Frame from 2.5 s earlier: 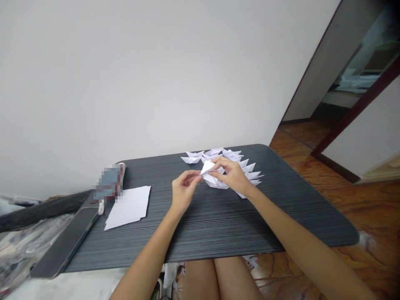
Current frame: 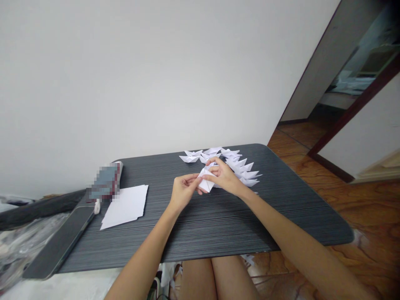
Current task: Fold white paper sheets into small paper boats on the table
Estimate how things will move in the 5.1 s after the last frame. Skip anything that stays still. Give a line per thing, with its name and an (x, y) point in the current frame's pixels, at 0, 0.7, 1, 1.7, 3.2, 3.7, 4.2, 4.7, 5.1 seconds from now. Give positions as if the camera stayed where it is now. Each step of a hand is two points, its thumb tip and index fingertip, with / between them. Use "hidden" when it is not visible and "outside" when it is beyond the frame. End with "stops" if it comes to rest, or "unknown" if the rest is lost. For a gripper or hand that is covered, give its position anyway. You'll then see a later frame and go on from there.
left hand: (204, 179)/(207, 175) (198, 179)/(203, 176) (201, 180)/(204, 185) (197, 183)/(196, 182) (200, 181)/(204, 179) (205, 181)/(204, 177) (207, 184)/(203, 172) (202, 179)/(199, 170) (197, 179)/(195, 165)
right hand: (204, 178)/(207, 168) (210, 167)/(203, 174) (205, 179)/(206, 182) (213, 181)/(207, 183) (205, 175)/(205, 178) (204, 180)/(201, 166) (203, 180)/(198, 160) (206, 176)/(199, 165) (207, 176)/(200, 177)

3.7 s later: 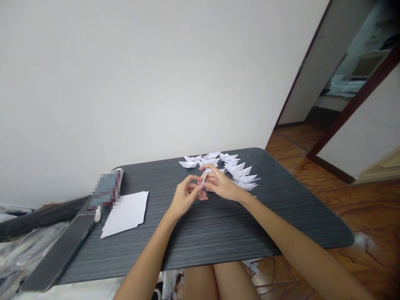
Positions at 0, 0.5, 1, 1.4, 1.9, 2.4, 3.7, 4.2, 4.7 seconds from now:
left hand: (204, 186)/(203, 182) (206, 189)/(202, 177) (201, 184)/(199, 175) (197, 184)/(194, 171) (202, 182)/(195, 172) (207, 188)/(201, 173) (204, 185)/(205, 190) (203, 184)/(204, 190) (201, 184)/(204, 183)
right hand: (203, 185)/(200, 171) (202, 185)/(197, 166) (205, 182)/(198, 170) (205, 181)/(199, 183) (200, 182)/(201, 184) (201, 181)/(200, 182) (202, 182)/(206, 188) (203, 185)/(210, 186) (201, 186)/(202, 187)

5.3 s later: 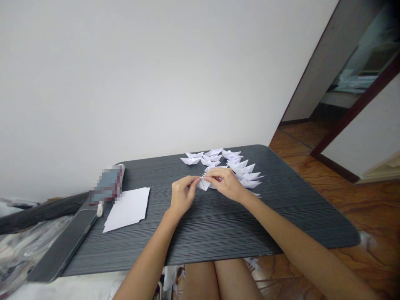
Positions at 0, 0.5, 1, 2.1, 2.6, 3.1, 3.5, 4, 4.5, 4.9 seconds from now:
folded white paper boat: (204, 183) (204, 186) (205, 180) (205, 185) (204, 181) (204, 184) (204, 184) (205, 182) (206, 175) (205, 175)
left hand: (199, 180)/(202, 181) (198, 181)/(201, 183) (198, 178)/(199, 174) (202, 181)/(203, 182) (200, 179)/(203, 178) (200, 180)/(203, 179) (200, 180)/(203, 180) (203, 181)/(207, 180) (200, 179)/(201, 178) (202, 182)/(201, 178)
right hand: (205, 177)/(204, 183) (205, 179)/(205, 185) (206, 175)/(205, 180) (206, 179)/(205, 183) (208, 174)/(206, 176) (206, 183)/(203, 182) (208, 187)/(206, 184) (210, 185)/(212, 187) (214, 176)/(213, 178) (212, 179)/(212, 178)

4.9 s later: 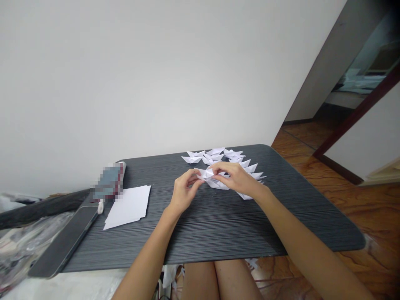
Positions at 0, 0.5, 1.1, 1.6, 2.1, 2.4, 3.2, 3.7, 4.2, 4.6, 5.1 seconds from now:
left hand: (204, 182)/(202, 177) (202, 182)/(206, 177) (205, 182)/(207, 179) (204, 180)/(197, 163) (200, 176)/(198, 170) (197, 173)/(193, 165) (202, 177)/(197, 169) (204, 178)/(200, 172) (205, 181)/(208, 183) (200, 177)/(200, 170) (203, 179)/(204, 181)
right hand: (214, 178)/(214, 177) (212, 182)/(206, 179) (210, 179)/(206, 180) (211, 178)/(205, 179) (208, 177)/(204, 177) (205, 177)/(204, 158) (209, 175)/(208, 174) (207, 176)/(210, 178) (205, 179)/(210, 186) (209, 170)/(208, 183) (205, 174)/(210, 189)

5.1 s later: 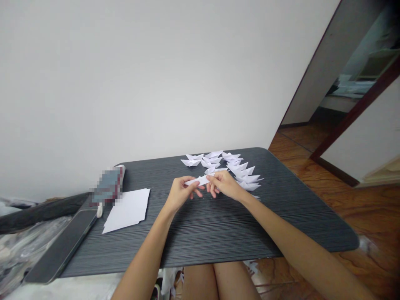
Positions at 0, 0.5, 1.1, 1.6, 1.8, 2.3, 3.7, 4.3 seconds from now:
folded white paper boat: (201, 181) (201, 181) (203, 175) (200, 175) (199, 178) (198, 176) (192, 169) (192, 169)
left hand: (202, 182)/(203, 184) (202, 183)/(203, 184) (194, 178)/(194, 179) (190, 178)/(193, 178) (188, 177)/(192, 179) (187, 177)/(191, 180) (125, 236)/(136, 209) (142, 225)/(136, 216)
right hand: (204, 177)/(208, 192) (204, 181)/(207, 188) (208, 173)/(206, 177) (213, 176)/(208, 179) (212, 176)/(207, 177) (212, 177)/(207, 180) (204, 162)/(201, 162) (240, 172)/(237, 171)

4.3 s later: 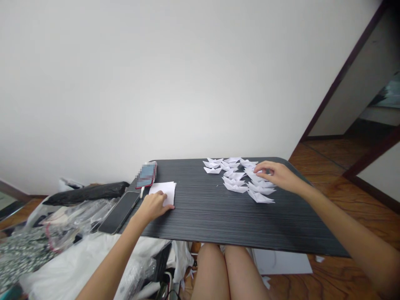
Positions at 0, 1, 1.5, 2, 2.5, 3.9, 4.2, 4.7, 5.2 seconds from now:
white paper sheet: (162, 194) (225, 171) (227, 184) (228, 176) (233, 185) (236, 188) (234, 188) (230, 184) (225, 183)
left hand: (173, 206)/(168, 200) (213, 160)/(213, 164) (222, 173)/(226, 179) (224, 175)/(229, 178) (228, 174)/(229, 171) (231, 177)/(232, 178) (229, 175)/(230, 177) (224, 172)/(225, 175) (219, 169)/(219, 171)
right hand: (257, 174)/(254, 173) (231, 173)/(227, 173) (231, 180)/(224, 179) (242, 181)/(235, 169) (233, 178)/(232, 176) (232, 175)/(236, 178) (232, 175)/(232, 171) (230, 178)/(234, 181) (229, 188)/(230, 188)

